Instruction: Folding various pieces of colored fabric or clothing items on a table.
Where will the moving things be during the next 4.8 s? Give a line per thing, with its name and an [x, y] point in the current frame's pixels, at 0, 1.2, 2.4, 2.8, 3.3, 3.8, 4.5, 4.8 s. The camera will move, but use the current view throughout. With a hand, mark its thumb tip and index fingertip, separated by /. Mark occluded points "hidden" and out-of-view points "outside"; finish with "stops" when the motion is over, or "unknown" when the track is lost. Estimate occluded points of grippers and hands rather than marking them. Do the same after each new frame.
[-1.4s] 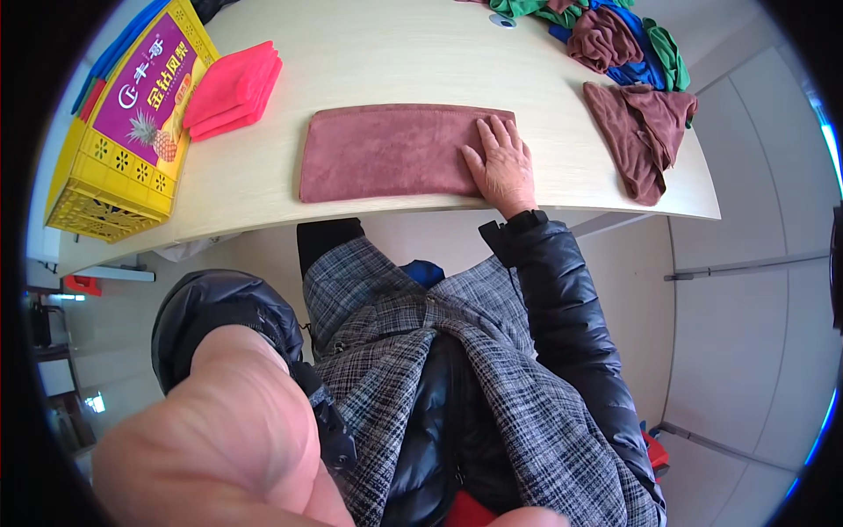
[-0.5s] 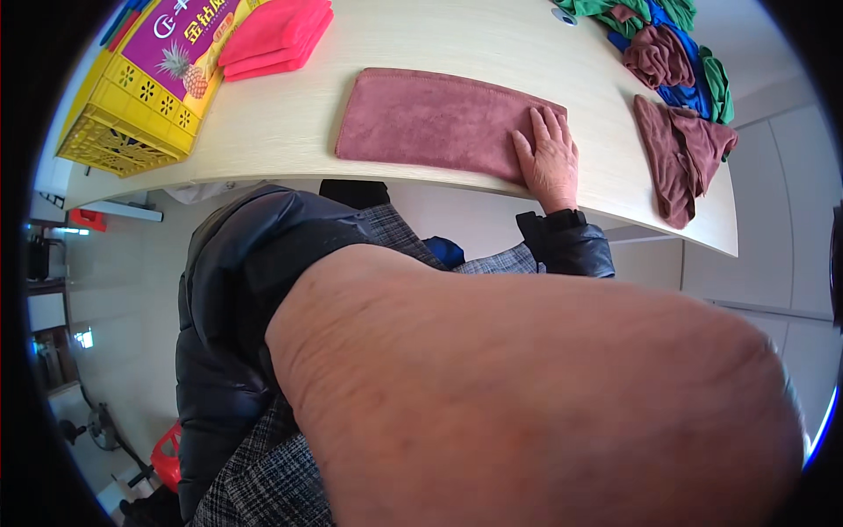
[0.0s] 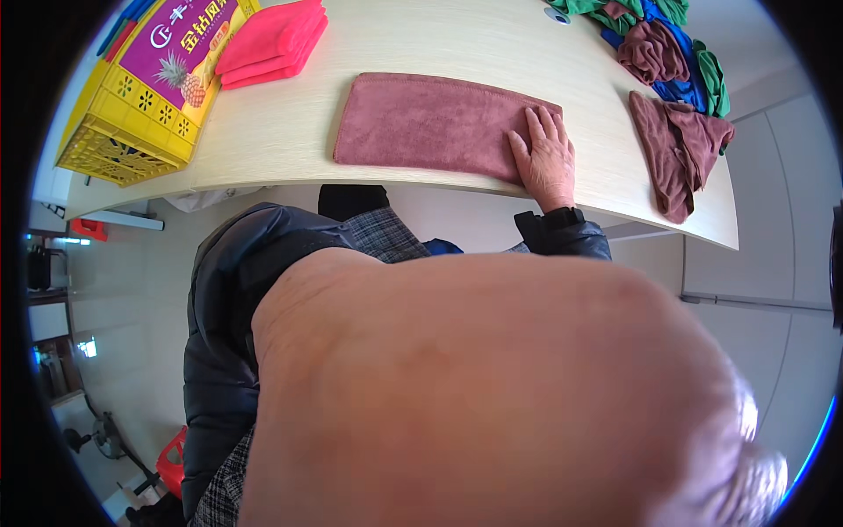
left hand: [558, 376]/[539, 322] [65, 261]/[54, 213] unknown

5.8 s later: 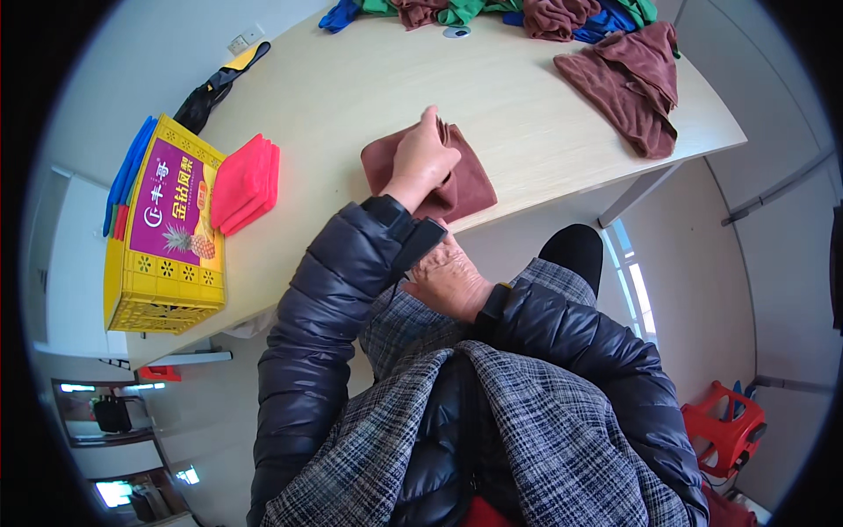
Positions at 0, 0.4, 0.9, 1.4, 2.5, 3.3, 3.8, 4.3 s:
left hand: [447, 150]/[426, 105] [459, 150]/[439, 128] [410, 197]/[408, 169] [423, 211]/[412, 169] [411, 173]/[397, 144] [405, 228]/[407, 194] [395, 234]/[400, 197] [410, 180]/[398, 147]
right hand: [403, 290]/[400, 239] [413, 290]/[405, 248] [417, 279]/[403, 238] [394, 206]/[396, 168] [418, 172]/[424, 137] unknown

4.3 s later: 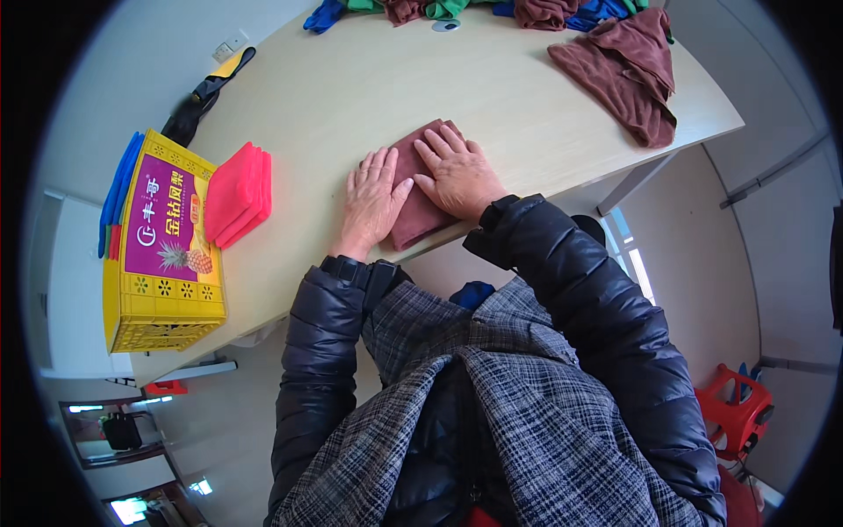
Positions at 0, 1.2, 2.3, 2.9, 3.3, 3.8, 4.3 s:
left hand: [407, 183]/[392, 149] [436, 180]/[423, 148] [436, 196]/[420, 159] [435, 192]/[410, 157] [443, 201]/[412, 159] unknown
right hand: [416, 177]/[421, 141] [426, 192]/[438, 151] [434, 193]/[444, 150] [435, 191]/[440, 147] [481, 186]/[492, 150] stops

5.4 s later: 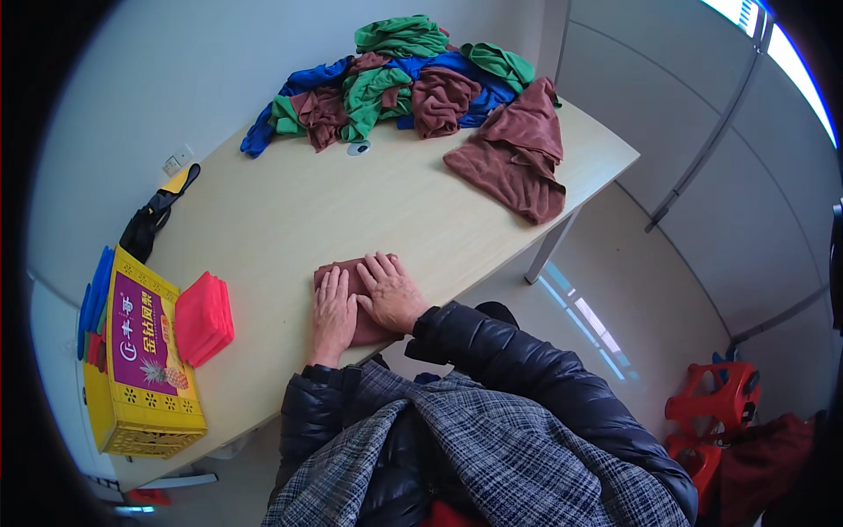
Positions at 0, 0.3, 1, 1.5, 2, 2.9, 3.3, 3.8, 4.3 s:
left hand: [351, 300]/[343, 273] [355, 294]/[344, 268] [375, 324]/[366, 294] [326, 325]/[321, 301] [353, 318]/[329, 293] [347, 328]/[324, 304] [348, 329]/[325, 306] [348, 316]/[325, 294] [350, 315]/[327, 293]
right hand: [358, 297]/[363, 264] [363, 297]/[366, 264] [373, 297]/[376, 263] [379, 324]/[379, 295] [347, 305]/[340, 276] [341, 318]/[330, 287] [359, 286]/[356, 255] [338, 304]/[330, 275] [354, 275]/[354, 247]

